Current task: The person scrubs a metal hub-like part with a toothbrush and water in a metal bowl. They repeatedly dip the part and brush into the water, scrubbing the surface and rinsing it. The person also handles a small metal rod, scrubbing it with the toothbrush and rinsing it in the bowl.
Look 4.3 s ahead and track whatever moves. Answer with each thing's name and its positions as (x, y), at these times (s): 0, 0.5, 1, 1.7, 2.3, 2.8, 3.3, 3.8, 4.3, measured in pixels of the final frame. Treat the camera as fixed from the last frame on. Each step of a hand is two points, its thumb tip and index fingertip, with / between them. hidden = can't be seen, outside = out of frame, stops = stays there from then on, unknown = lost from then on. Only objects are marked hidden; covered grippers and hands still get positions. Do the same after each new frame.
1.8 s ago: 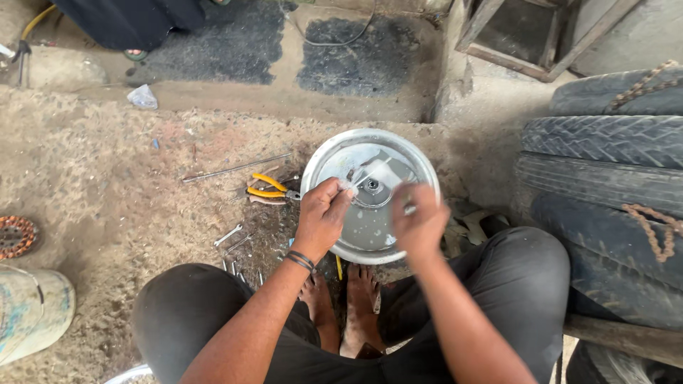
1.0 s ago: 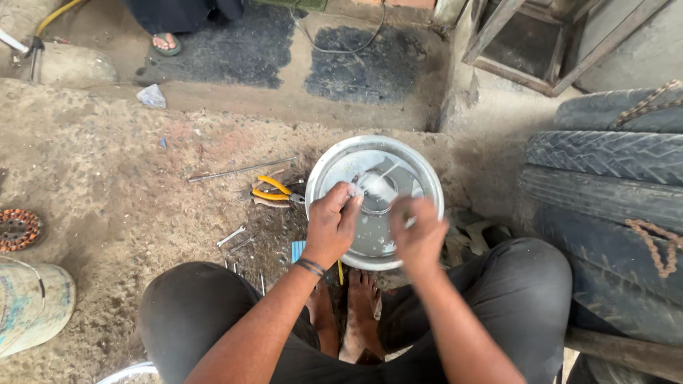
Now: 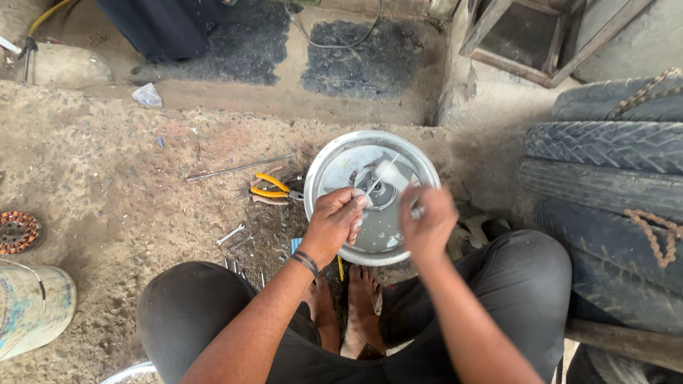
green and white toothbrush: (406, 192) (415, 179) (390, 210) (414, 178) (398, 204) (419, 192) (411, 192) (409, 196) (405, 198)
thin metal spoke rod: (372, 187) (374, 189) (375, 181) (376, 199) (375, 204) (373, 214) stops
left hand: (363, 197)/(365, 208) (362, 201)/(363, 215) (361, 198)/(365, 214) (369, 209)/(380, 209) (369, 217)/(379, 188) (369, 223)/(387, 190) (377, 225)/(393, 195) stops
right hand: (408, 190)/(409, 197) (418, 180)/(424, 190) (392, 214)/(397, 221) (409, 183)/(402, 181) (404, 186)/(406, 202) (429, 170)/(431, 188) (421, 172)/(415, 191) (421, 179)/(412, 199) (417, 181)/(404, 198)

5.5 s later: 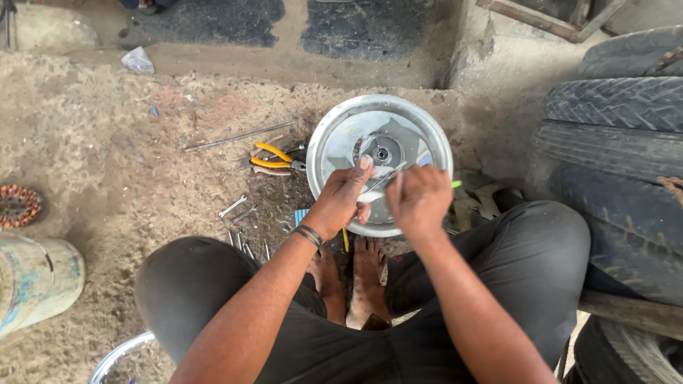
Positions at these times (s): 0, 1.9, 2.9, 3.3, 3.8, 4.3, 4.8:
green and white toothbrush: (399, 191) (425, 181) (431, 171) (408, 181) (435, 165) (431, 176) (469, 139)
thin metal spoke rod: (374, 187) hidden (377, 193) (374, 180) (383, 178) (388, 171) (393, 165)
left hand: (366, 159)/(381, 183) (395, 167)/(405, 166) (365, 166)/(383, 187) (360, 154)/(381, 176) (379, 183)/(384, 194) (397, 205)/(404, 190) (381, 176)/(384, 176)
right hand: (400, 178)/(405, 192) (437, 170)/(442, 183) (434, 161)/(438, 173) (424, 157)/(429, 174) (448, 149)/(448, 165) (442, 163)/(445, 172) (466, 128)/(455, 144)

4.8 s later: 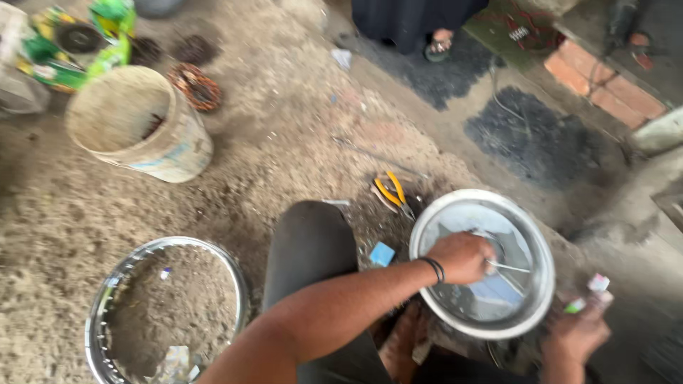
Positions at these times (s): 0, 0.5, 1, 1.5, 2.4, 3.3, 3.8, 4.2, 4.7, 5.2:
green and white toothbrush: (587, 297) (494, 284) (480, 307) (537, 250) (543, 246) (507, 277) (433, 286) (429, 275) (474, 324) (469, 294)
thin metal spoke rod: (506, 267) (492, 255) hidden hidden (495, 228) (492, 227) hidden hidden hidden hidden
left hand: (490, 268)/(490, 269) (498, 234)/(495, 241) (478, 231)/(475, 232) (483, 241)/(487, 240) (487, 230)/(493, 228) (501, 215)/(500, 216) (463, 155)/(462, 163) unknown
right hand: (591, 286)/(568, 292) (490, 279)/(483, 281) (493, 284)/(483, 278) (522, 247)/(513, 239) (533, 238)/(520, 227) (491, 269)/(491, 262) (418, 281)/(419, 279) (420, 272)/(425, 274) (451, 298)/(464, 286) (461, 293)/(466, 285)

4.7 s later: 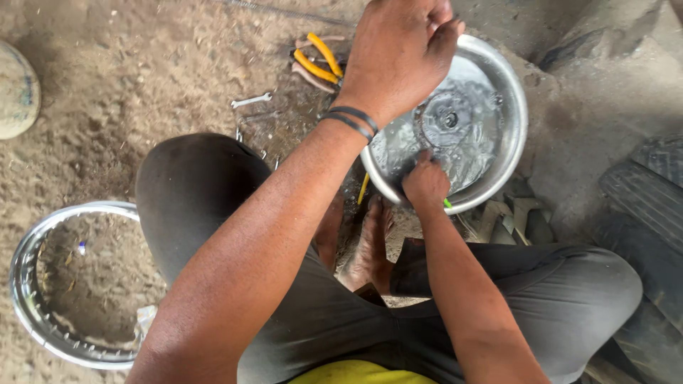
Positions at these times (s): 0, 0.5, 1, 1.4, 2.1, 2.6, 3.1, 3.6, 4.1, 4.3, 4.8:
green and white toothbrush: (438, 194) (428, 166) (506, 143) (476, 138) (351, 165) (343, 156) (408, 152) (528, 145) (529, 136) (524, 136) (543, 137)
thin metal spoke rod: hidden hidden (481, 131) (491, 108) (525, 28) (521, 5) outside (493, 69) (457, 112) (455, 118) (462, 111)
left hand: (457, 25)/(436, 27) (466, 55)/(450, 51) (466, 140)/(462, 136) (451, 106)/(443, 112) (502, 50)/(508, 64) (521, 9)/(516, 41) outside (460, 90)/(466, 95) (437, 115)/(440, 111) (435, 115)/(435, 110) (436, 114)/(434, 111)
right hand: (411, 175)/(423, 158) (420, 168)/(425, 157) (491, 127)/(489, 124) (458, 136)/(458, 141) (358, 193)/(360, 186) (343, 188)/(344, 179) (333, 196)/(333, 182) (518, 147)/(529, 135) (519, 147)/(530, 134) (510, 147)/(521, 132) (528, 144)/(537, 135)

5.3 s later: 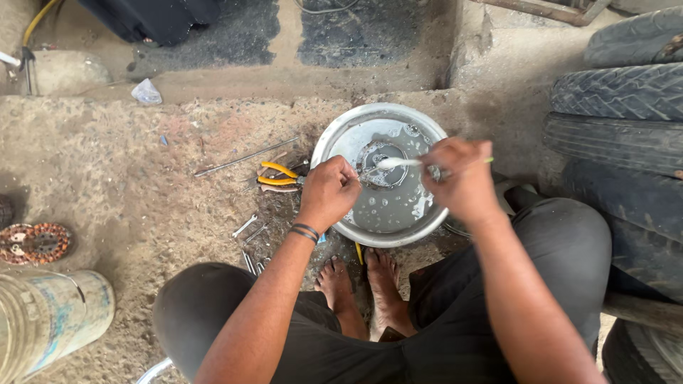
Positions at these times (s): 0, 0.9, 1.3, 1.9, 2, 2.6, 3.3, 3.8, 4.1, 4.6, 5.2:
green and white toothbrush: (429, 162) (433, 161) (415, 167) (408, 172) (412, 169) (431, 161) (430, 159) (429, 166) (423, 163) (434, 159) (436, 160)
thin metal spoke rod: (369, 173) (371, 171) (368, 172) (375, 167) (369, 167) (372, 165) (371, 165) (374, 154) (371, 160) stops
left hand: (352, 183)/(350, 182) (355, 180)/(350, 179) (355, 177)/(350, 176) (356, 179)/(350, 177) (356, 179)/(351, 178) (358, 178)/(355, 173) (358, 175)/(352, 174) (355, 169)/(346, 170) (353, 172)/(346, 174) stops
right hand: (423, 170)/(421, 163) (429, 170)/(424, 162) (408, 179)/(405, 170) (404, 182)/(398, 173) (405, 176)/(403, 172) (418, 171)/(416, 163) (423, 168)/(420, 158) (424, 178)/(423, 167) (417, 170)/(417, 165) (427, 159)/(423, 155) (423, 174)/(422, 163)

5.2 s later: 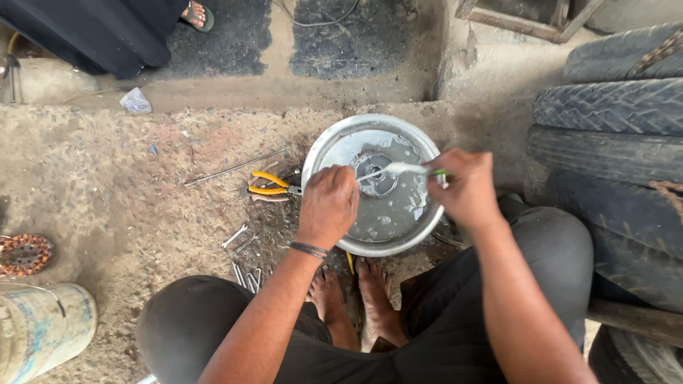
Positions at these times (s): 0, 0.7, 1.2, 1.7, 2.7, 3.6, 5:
green and white toothbrush: (433, 172) (404, 178) (405, 182) (405, 170) (414, 187) (428, 181) (407, 195)
thin metal spoke rod: (370, 175) (373, 173) (365, 175) (374, 186) (391, 191) (384, 199) (383, 178)
left hand: (354, 186)/(348, 184) (357, 184)/(348, 183) (355, 184)/(345, 182) (363, 198)/(354, 198) (388, 210)/(398, 198) (377, 211)/(390, 187) (377, 194)/(379, 197)
right hand: (421, 185)/(419, 174) (404, 187)/(399, 181) (400, 191)/(400, 185) (396, 177)/(395, 171) (409, 183)/(412, 184) (424, 166)/(433, 180) (408, 171)/(406, 197)

